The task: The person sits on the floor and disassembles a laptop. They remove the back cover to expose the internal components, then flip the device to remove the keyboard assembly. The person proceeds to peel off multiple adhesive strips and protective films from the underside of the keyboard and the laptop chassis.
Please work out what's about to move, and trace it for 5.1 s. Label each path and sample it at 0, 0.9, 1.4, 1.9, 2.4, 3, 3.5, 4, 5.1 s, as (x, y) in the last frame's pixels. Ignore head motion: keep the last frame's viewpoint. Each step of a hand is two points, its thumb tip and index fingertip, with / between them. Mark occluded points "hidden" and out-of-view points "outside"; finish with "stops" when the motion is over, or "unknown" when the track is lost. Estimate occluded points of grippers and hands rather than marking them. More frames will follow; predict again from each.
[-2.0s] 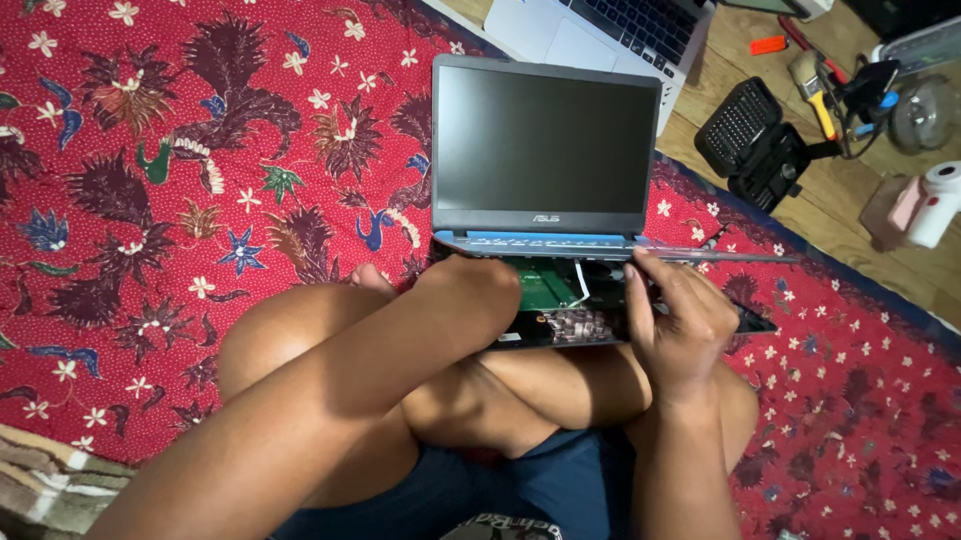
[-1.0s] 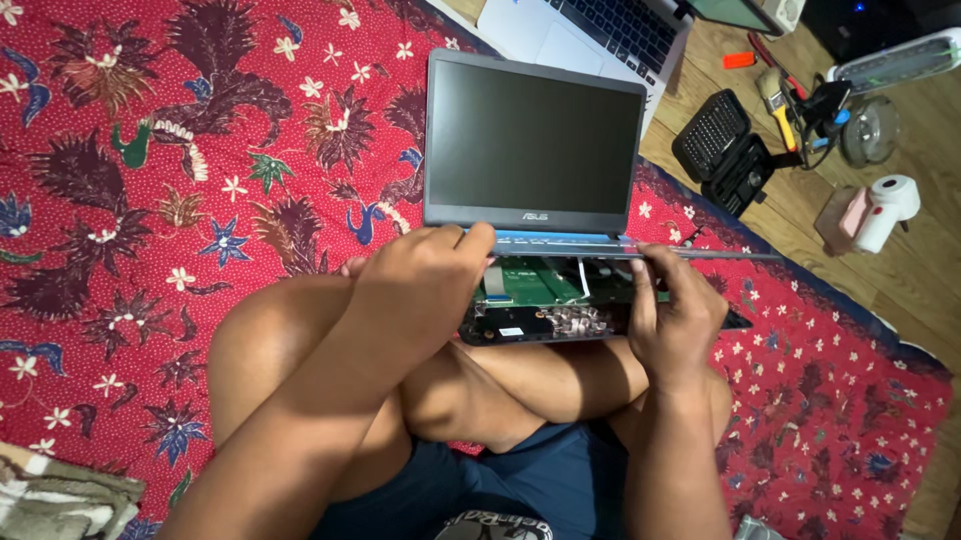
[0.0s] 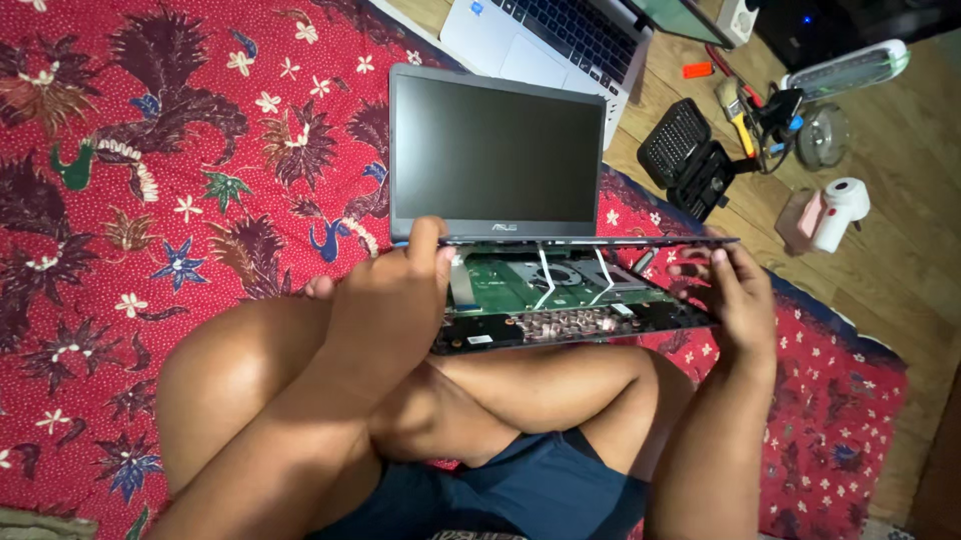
laptop keyboard top case: (568, 241) (563, 220) (565, 222) (565, 224) (563, 226) (566, 229) (569, 226) (565, 225) (547, 223)
left hand: (450, 255)/(433, 241) (429, 219)/(416, 207) (431, 224)/(418, 214) (434, 224)/(422, 218) (435, 225)/(422, 221) (444, 228)/(428, 228) (445, 229)/(433, 227) (449, 227)/(431, 227) (476, 278)/(400, 176)
right hand: (720, 255)/(708, 234) (686, 263)/(713, 209) (589, 292)/(590, 288) (588, 293)/(588, 296) (569, 286)/(594, 264) (535, 290)/(540, 297) (499, 301)/(488, 283) (467, 293)/(453, 281) (600, 224)/(614, 214)

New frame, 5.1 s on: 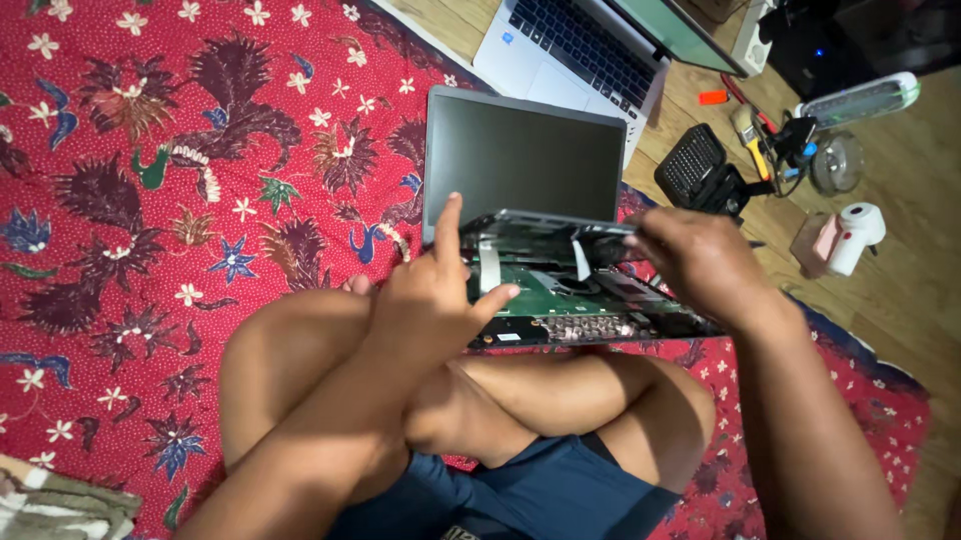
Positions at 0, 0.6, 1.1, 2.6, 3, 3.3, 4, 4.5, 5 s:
ASUS laptop body with screen: (522, 201) (548, 260) (527, 253) (397, 153) (138, 205) outside outside outside (113, 73)
laptop keyboard top case: (578, 240) (916, 223) (874, 278) (783, 158) (503, 51) outside (437, 79) (489, 239) (573, 250)
left hand: (511, 289)/(445, 194) (509, 306)/(483, 260) (445, 227)/(407, 210) (208, 28)/(214, 43) outside outside outside outside (505, 179)/(481, 107)
right hand: (629, 243)/(642, 234) outside (861, 371)/(849, 330) (803, 282)/(799, 248) (602, 174)/(588, 139) (459, 78)/(437, 43) (518, 159)/(498, 134) (559, 280)/(545, 264) (571, 335)/(568, 318)

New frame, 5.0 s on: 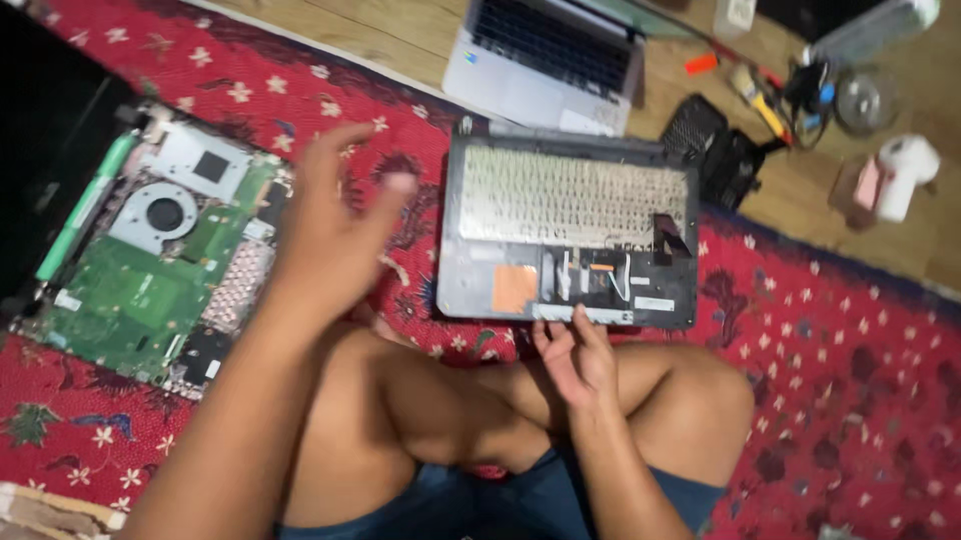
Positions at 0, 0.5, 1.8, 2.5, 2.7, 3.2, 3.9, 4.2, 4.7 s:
laptop keyboard top case: (568, 225) (612, 198) (601, 225) (597, 227) (561, 231) (544, 238) (557, 236) stops
left hand: (397, 190)/(359, 137) (603, 293)/(586, 236) (596, 268)/(583, 274) (604, 271)/(600, 253) (637, 295)/(638, 260) (613, 283)/(608, 276) (617, 286)/(615, 278) stops
right hand: (581, 310)/(577, 294) (608, 314)/(605, 283) (585, 323)/(577, 296) (581, 327)/(575, 301) (549, 344)/(546, 331) (521, 356)/(513, 350) (537, 349)/(529, 330) (538, 349)/(530, 332) (540, 351)/(530, 343)

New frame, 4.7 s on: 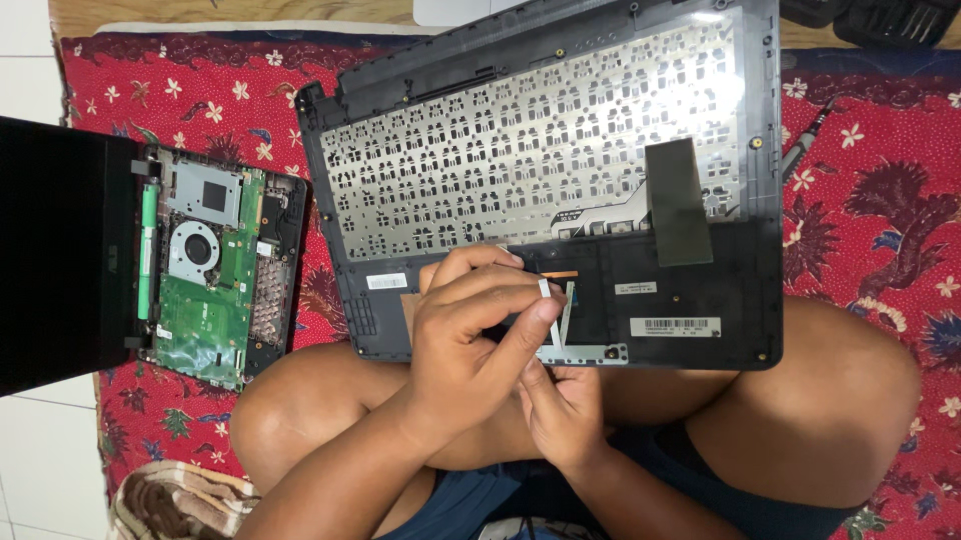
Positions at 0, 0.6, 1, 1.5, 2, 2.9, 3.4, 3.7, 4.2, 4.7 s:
laptop keyboard top case: (556, 192) (534, 190) (514, 183) (511, 188) (505, 192) (529, 157) (514, 155) (497, 167) stops
left hand: (554, 309)/(552, 298) (584, 297)/(571, 214) (605, 214)/(578, 197) (578, 205)/(551, 210) (502, 305)/(506, 232) (287, 121)/(253, 100) (259, 111)/(228, 90) (244, 113)/(218, 95) (245, 110)/(222, 88) (243, 125)/(225, 89)
right hand: (530, 360)/(514, 352) (517, 355)/(506, 359) (508, 360)/(490, 357) (507, 361)/(489, 345) (515, 349)/(495, 335) (556, 327)/(550, 292) (585, 334)/(601, 277) (639, 315)/(638, 274) (619, 315)/(618, 283) (620, 310)/(622, 270)

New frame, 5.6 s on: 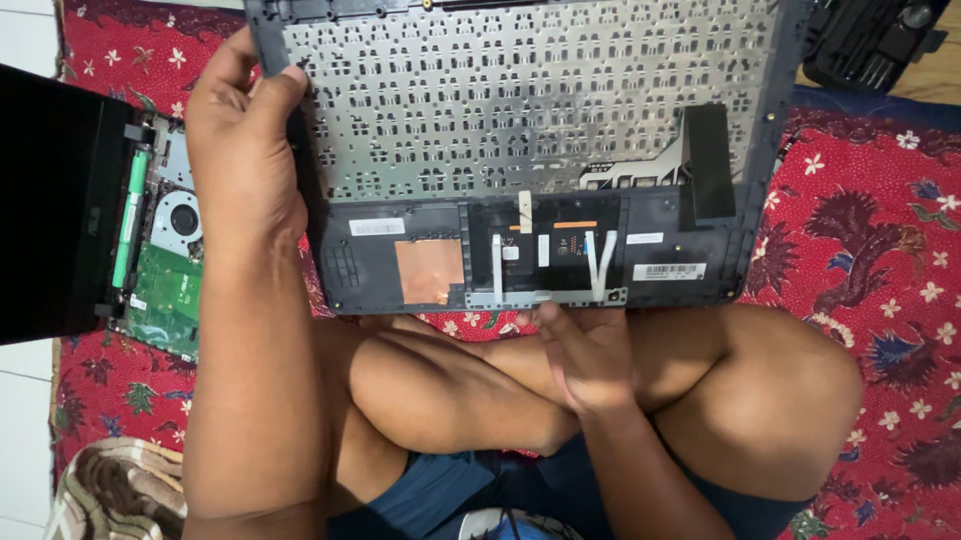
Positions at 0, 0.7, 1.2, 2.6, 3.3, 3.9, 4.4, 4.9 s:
laptop keyboard top case: (526, 144) (514, 133) (520, 131) (494, 175) stops
left hand: (296, 73)/(289, 25) (292, 59)/(290, 19) (274, 61)/(262, 25) (513, 185)/(500, 115) (509, 186)/(498, 117) (513, 175)/(503, 110) (513, 178)/(503, 112) (512, 183)/(502, 112)
right hand: (547, 306)/(552, 276) (559, 300)/(570, 268) (574, 290)/(599, 254) (617, 148)/(631, 117) (620, 124)/(627, 123) (614, 125)/(618, 128) stops

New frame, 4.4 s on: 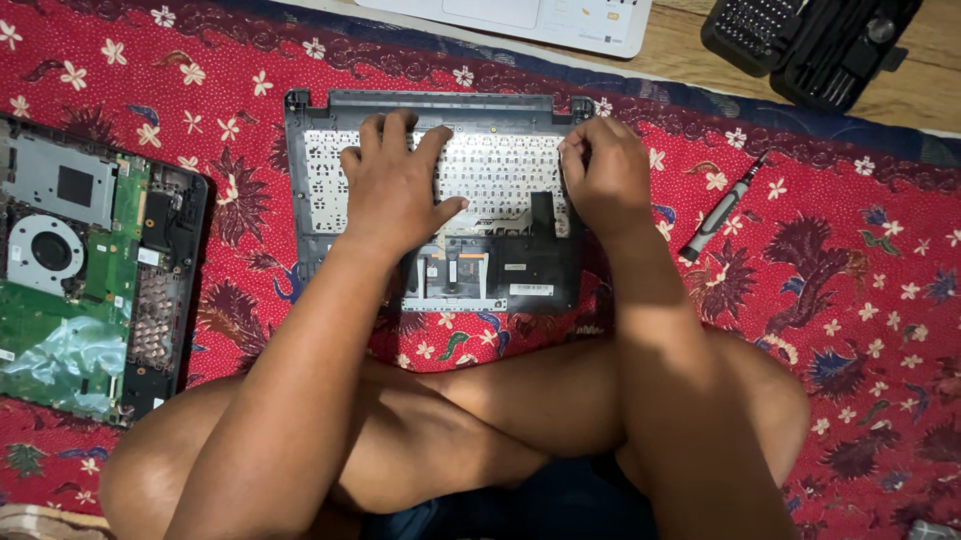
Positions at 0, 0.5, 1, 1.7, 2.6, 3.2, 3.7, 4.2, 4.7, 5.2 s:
left hand: (461, 209)/(446, 132) (459, 214)/(445, 131) (462, 219)/(442, 127) (463, 218)/(441, 128) (532, 231)/(551, 200) (532, 299)/(542, 280) (531, 278)/(536, 245) (541, 290)/(537, 278) (544, 285)/(550, 266) (543, 283)/(544, 270)
right hand: (573, 141)/(574, 143) (572, 146)/(571, 144) (560, 154)/(561, 154) (561, 157)/(567, 150) (570, 169)/(574, 168) (561, 173)/(569, 172) (571, 173)/(573, 171) (583, 175)/(579, 170) (585, 170)/(582, 166) (561, 177)/(571, 174)

